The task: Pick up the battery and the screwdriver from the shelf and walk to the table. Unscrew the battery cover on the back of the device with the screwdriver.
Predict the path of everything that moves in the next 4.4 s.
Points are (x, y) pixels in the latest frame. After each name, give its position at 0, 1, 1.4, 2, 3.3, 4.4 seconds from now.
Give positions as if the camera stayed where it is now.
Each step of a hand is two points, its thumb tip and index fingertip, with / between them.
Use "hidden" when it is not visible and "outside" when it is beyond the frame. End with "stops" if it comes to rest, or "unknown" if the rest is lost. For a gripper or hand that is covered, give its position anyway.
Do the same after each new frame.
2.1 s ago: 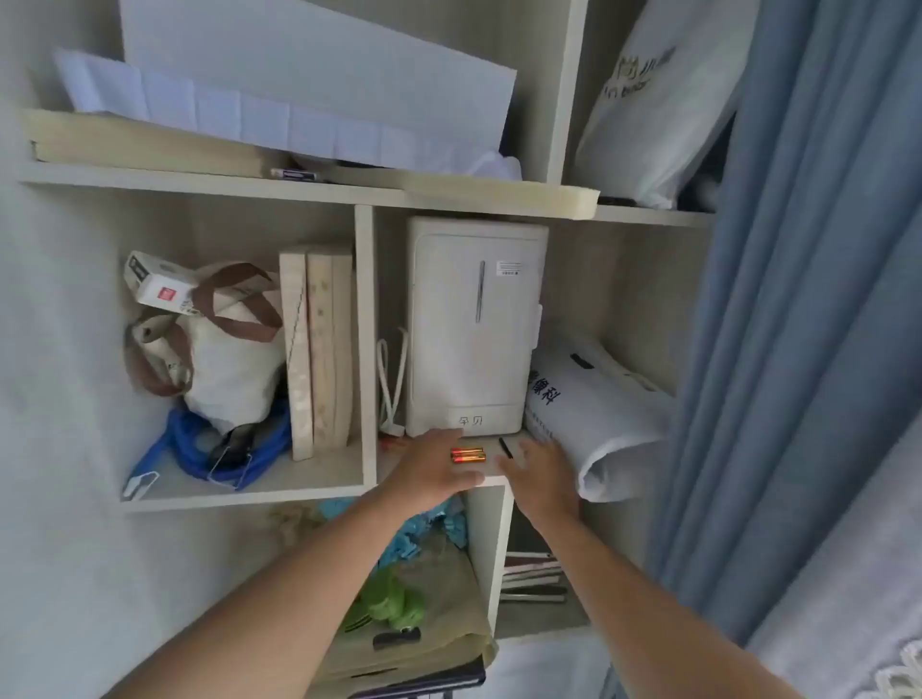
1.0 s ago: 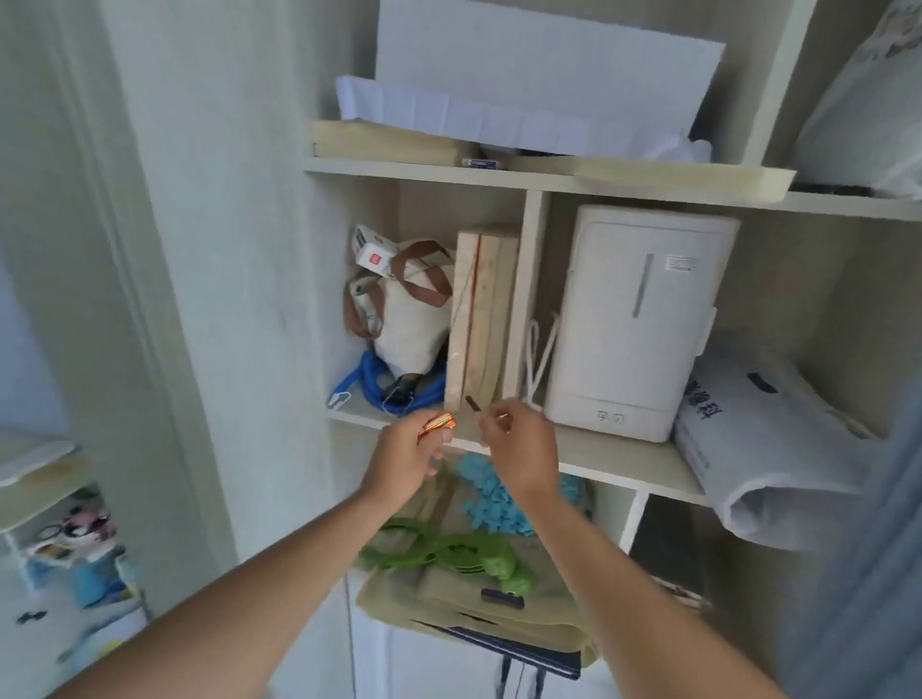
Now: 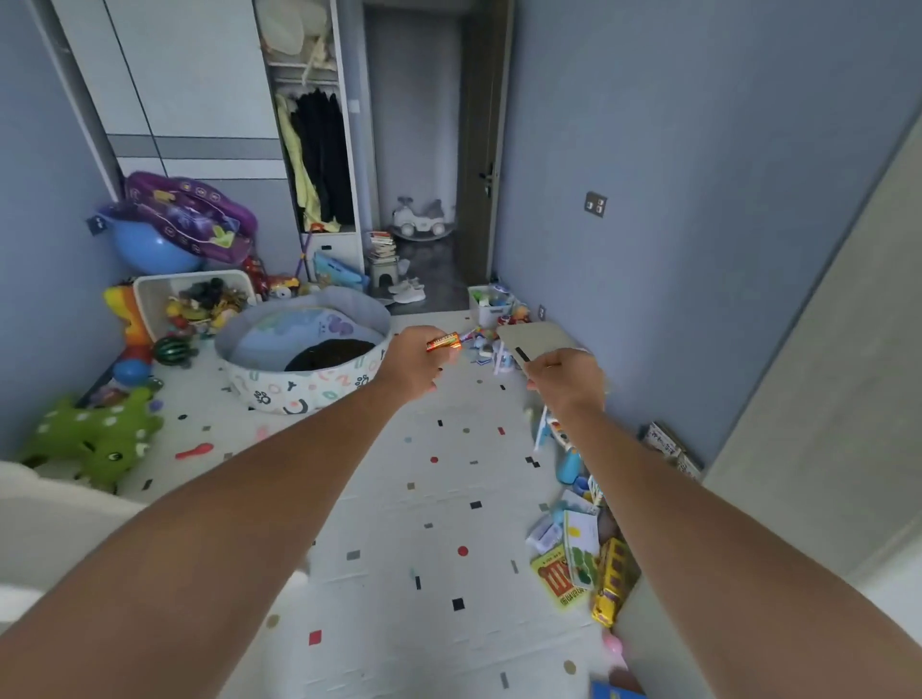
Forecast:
red and gold battery: (442, 340) (481, 253) (501, 263) (535, 302) (542, 371) (545, 367)
red and gold battery: (447, 346) (482, 256) (502, 265) (535, 303) (540, 373) (539, 371)
small black-handled screwdriver: (526, 360) (508, 253) (518, 259) (545, 295) (561, 349) (572, 348)
left hand: (452, 350)/(455, 356) (484, 258)/(486, 259) (503, 265)/(503, 269) (536, 302)/(535, 305) (537, 373)/(545, 371) (577, 343)/(581, 344)
right hand: (535, 367)/(525, 374) (508, 256)/(507, 258) (518, 262)/(518, 262) (544, 298)/(544, 297) (559, 350)/(559, 350) (575, 346)/(574, 349)

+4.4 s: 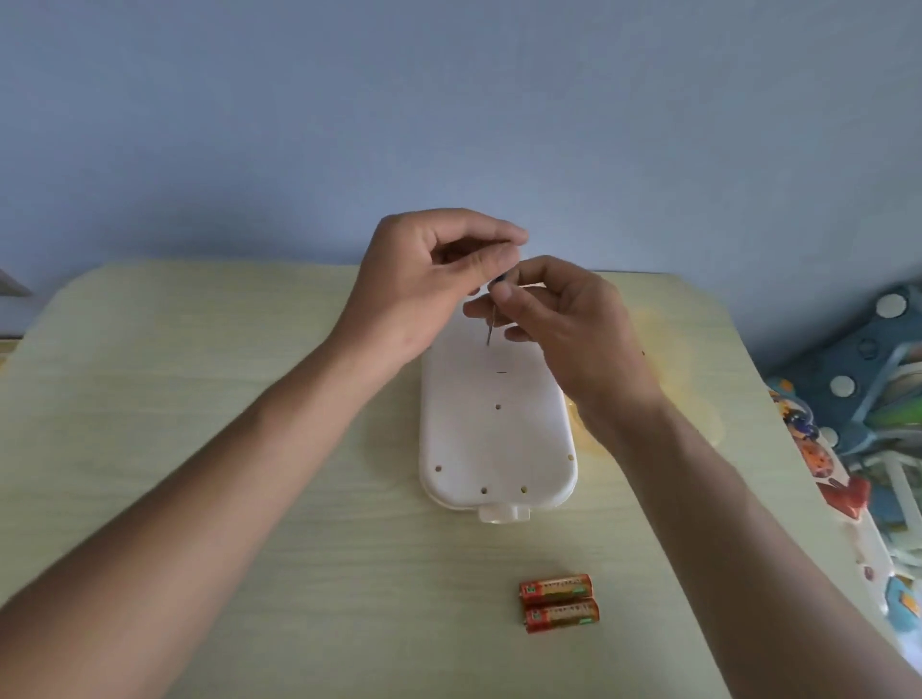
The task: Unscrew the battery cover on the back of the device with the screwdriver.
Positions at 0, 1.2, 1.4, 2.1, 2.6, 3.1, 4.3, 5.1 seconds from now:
small black-handled screwdriver: (494, 304) (493, 281) (492, 280) (495, 279) (492, 276) (510, 258) (522, 289) (587, 411)
white battery cover: (491, 353) (491, 353) (491, 353) (491, 353) (491, 353) (491, 353) (490, 332) (368, 403)
left hand: (507, 254)/(515, 241) (502, 250)/(503, 236) (507, 246)/(513, 236) (521, 249)/(511, 248) (510, 241)/(514, 234) (512, 266)/(484, 260) (509, 334)/(486, 304) (388, 385)/(368, 365)
right hand: (501, 284)/(495, 295) (498, 270)/(490, 271) (500, 274)/(484, 277) (491, 267)/(491, 286) (500, 269)/(485, 277) (514, 266)/(497, 274) (525, 284)/(512, 290) (578, 406)/(570, 398)

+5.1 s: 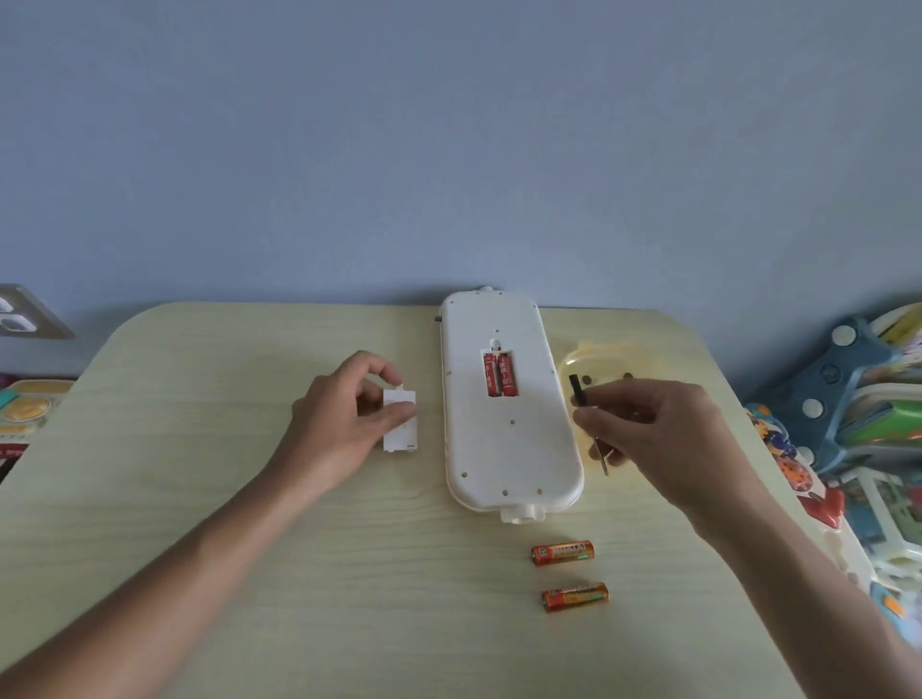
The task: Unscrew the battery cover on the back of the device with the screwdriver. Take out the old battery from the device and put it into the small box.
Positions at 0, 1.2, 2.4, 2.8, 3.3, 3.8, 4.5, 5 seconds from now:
small black-handled screwdriver: (589, 421) (650, 543) stops
white battery cover: (399, 419) (417, 433) stops
red battery: (491, 375) (491, 375) (495, 371) (504, 363) (642, 413) (629, 456) (656, 443) (656, 443)
red battery: (507, 373) (507, 373) (510, 389) (522, 374) (649, 412) (636, 445) (650, 440) (650, 440)
small yellow bear-face box: (612, 411) (612, 411) (612, 411) (612, 411) (612, 411) (612, 411) (643, 420) (659, 408)
left hand: (414, 405)/(397, 388) (483, 363)/(496, 347) (472, 356)/(495, 347) (517, 363)/(502, 343) (636, 408)/(634, 387) (621, 437)/(607, 425) (625, 474)/(603, 304) (617, 435)/(632, 382)
right hand: (582, 415)/(575, 409) (515, 388)/(510, 363) (522, 393)/(499, 385) (519, 380)/(512, 371) (639, 402)/(648, 390) (621, 436)/(626, 415) (644, 474)/(689, 356) (665, 456)/(704, 381)

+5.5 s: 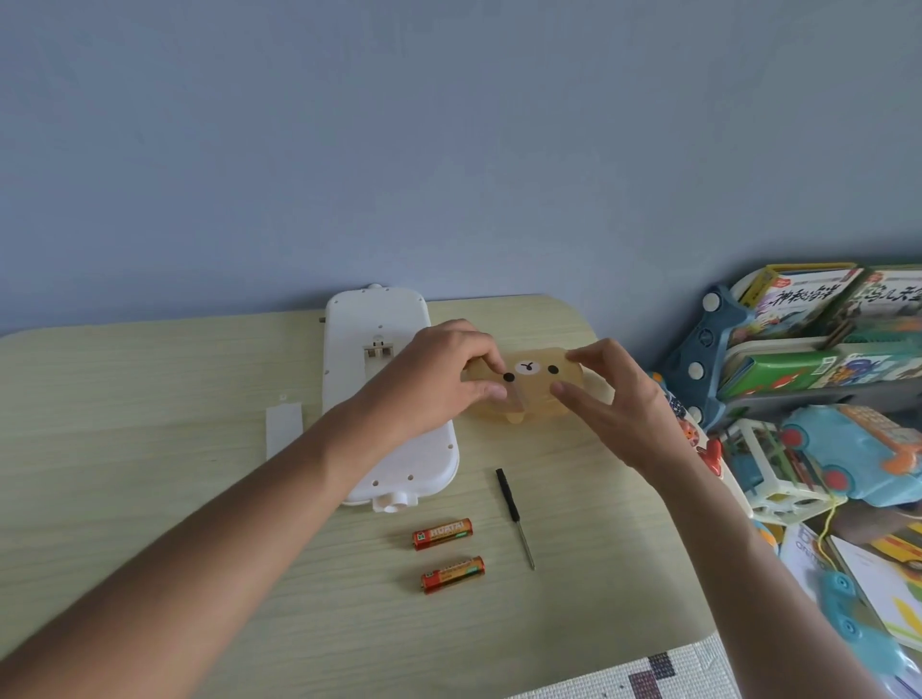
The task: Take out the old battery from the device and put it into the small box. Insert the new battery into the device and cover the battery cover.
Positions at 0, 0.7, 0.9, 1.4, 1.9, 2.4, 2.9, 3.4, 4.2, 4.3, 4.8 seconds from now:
red and gold battery: (442, 533) (442, 533) (436, 532) (393, 471) (371, 363) (374, 373) (374, 368) (368, 369) stops
red and gold battery: (452, 574) (452, 574) (451, 584) (452, 440) (388, 343) (387, 358) (384, 359) (379, 360) stops
white battery cover: (284, 428) (284, 428) (284, 428) (284, 428) (284, 428) (284, 428) (284, 428) (284, 428) (284, 428) (284, 428) (264, 396)
left hand: (506, 394)/(502, 375) (431, 582)/(429, 534) (434, 570)/(427, 530) (402, 454)/(392, 445) (377, 334)/(363, 332) (381, 351)/(371, 348) (372, 370)/(377, 352) (379, 387)/(370, 343) (333, 370)/(331, 330) (298, 385)/(296, 343) (288, 390)/(289, 363)
right hand: (553, 381)/(568, 358) (457, 611)/(452, 564) (438, 623)/(432, 579) (452, 462)/(449, 448) (389, 341)/(388, 325) (392, 349)/(396, 332) (390, 363)/(398, 354) (392, 377)/(381, 373) (377, 378)/(391, 310) (378, 401)/(391, 317) (375, 432)/(396, 327)

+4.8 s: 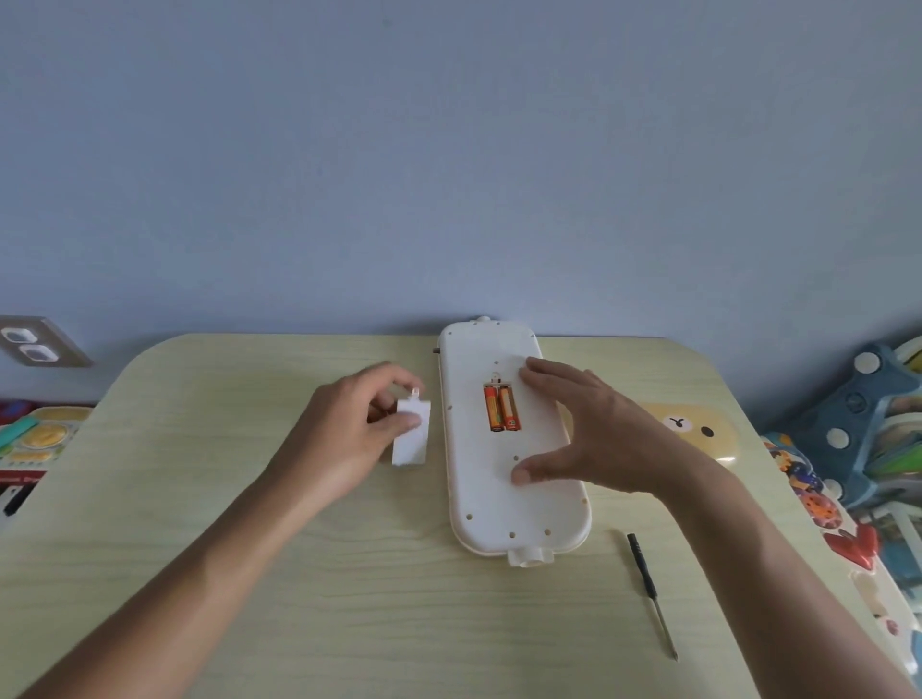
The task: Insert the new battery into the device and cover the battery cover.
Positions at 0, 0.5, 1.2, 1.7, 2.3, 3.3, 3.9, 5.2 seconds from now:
small black-handled screwdriver: (651, 594) (651, 594) (651, 594) (651, 594) (653, 593) (520, 350) (518, 353) (507, 360)
white battery cover: (411, 431) (508, 398) (505, 401) (507, 408) stops
left hand: (418, 420)/(422, 394) (511, 390)/(512, 359) (511, 407)/(507, 368) (507, 413)/(499, 393) (496, 409)/(499, 377) (511, 428)/(490, 368) (515, 429)/(493, 369) (519, 321)/(524, 315)
right hand: (510, 479)/(521, 365) (511, 480)/(521, 364) (510, 478)/(522, 365) (511, 477)/(523, 362) (626, 570)/(670, 577) (538, 345)/(524, 342) (535, 348)/(521, 345) (506, 348)/(497, 349)

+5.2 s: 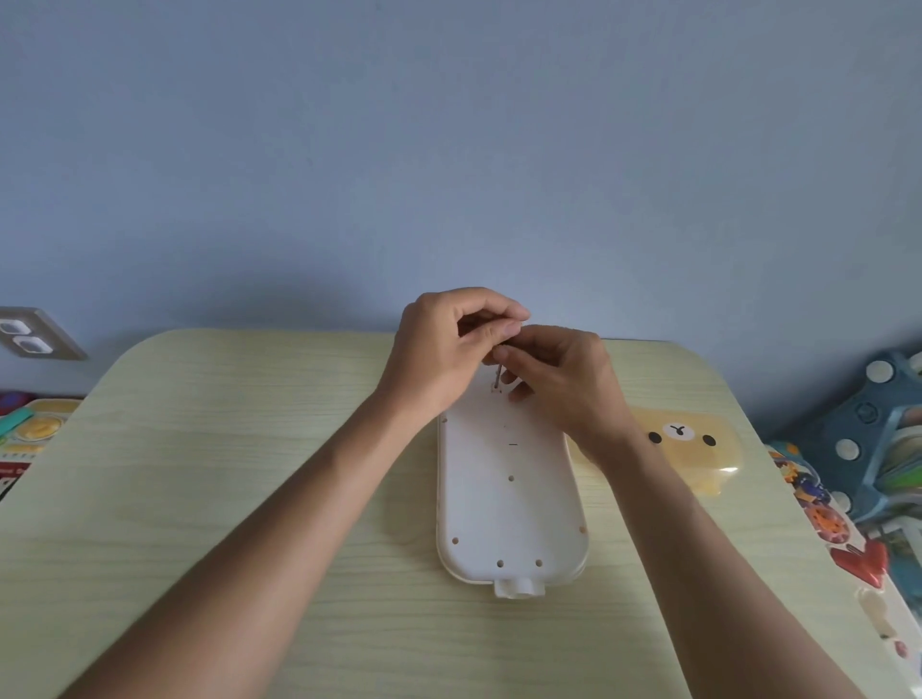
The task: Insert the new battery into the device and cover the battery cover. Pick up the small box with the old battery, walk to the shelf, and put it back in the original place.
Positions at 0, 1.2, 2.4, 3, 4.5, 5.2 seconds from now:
small black-handled screwdriver: (501, 362) (500, 360) (772, 432) (760, 449) hidden hidden
small yellow bear-face box: (681, 450) (681, 450) (681, 450) (697, 425) hidden hidden
left hand: (514, 322)/(520, 316) (507, 327)/(520, 312) (679, 502)/(649, 382) (664, 463)/(637, 398) unknown
right hand: (501, 350)/(492, 351) (506, 349)/(494, 348) (761, 436)/(771, 414) (735, 446)/(726, 423) unknown

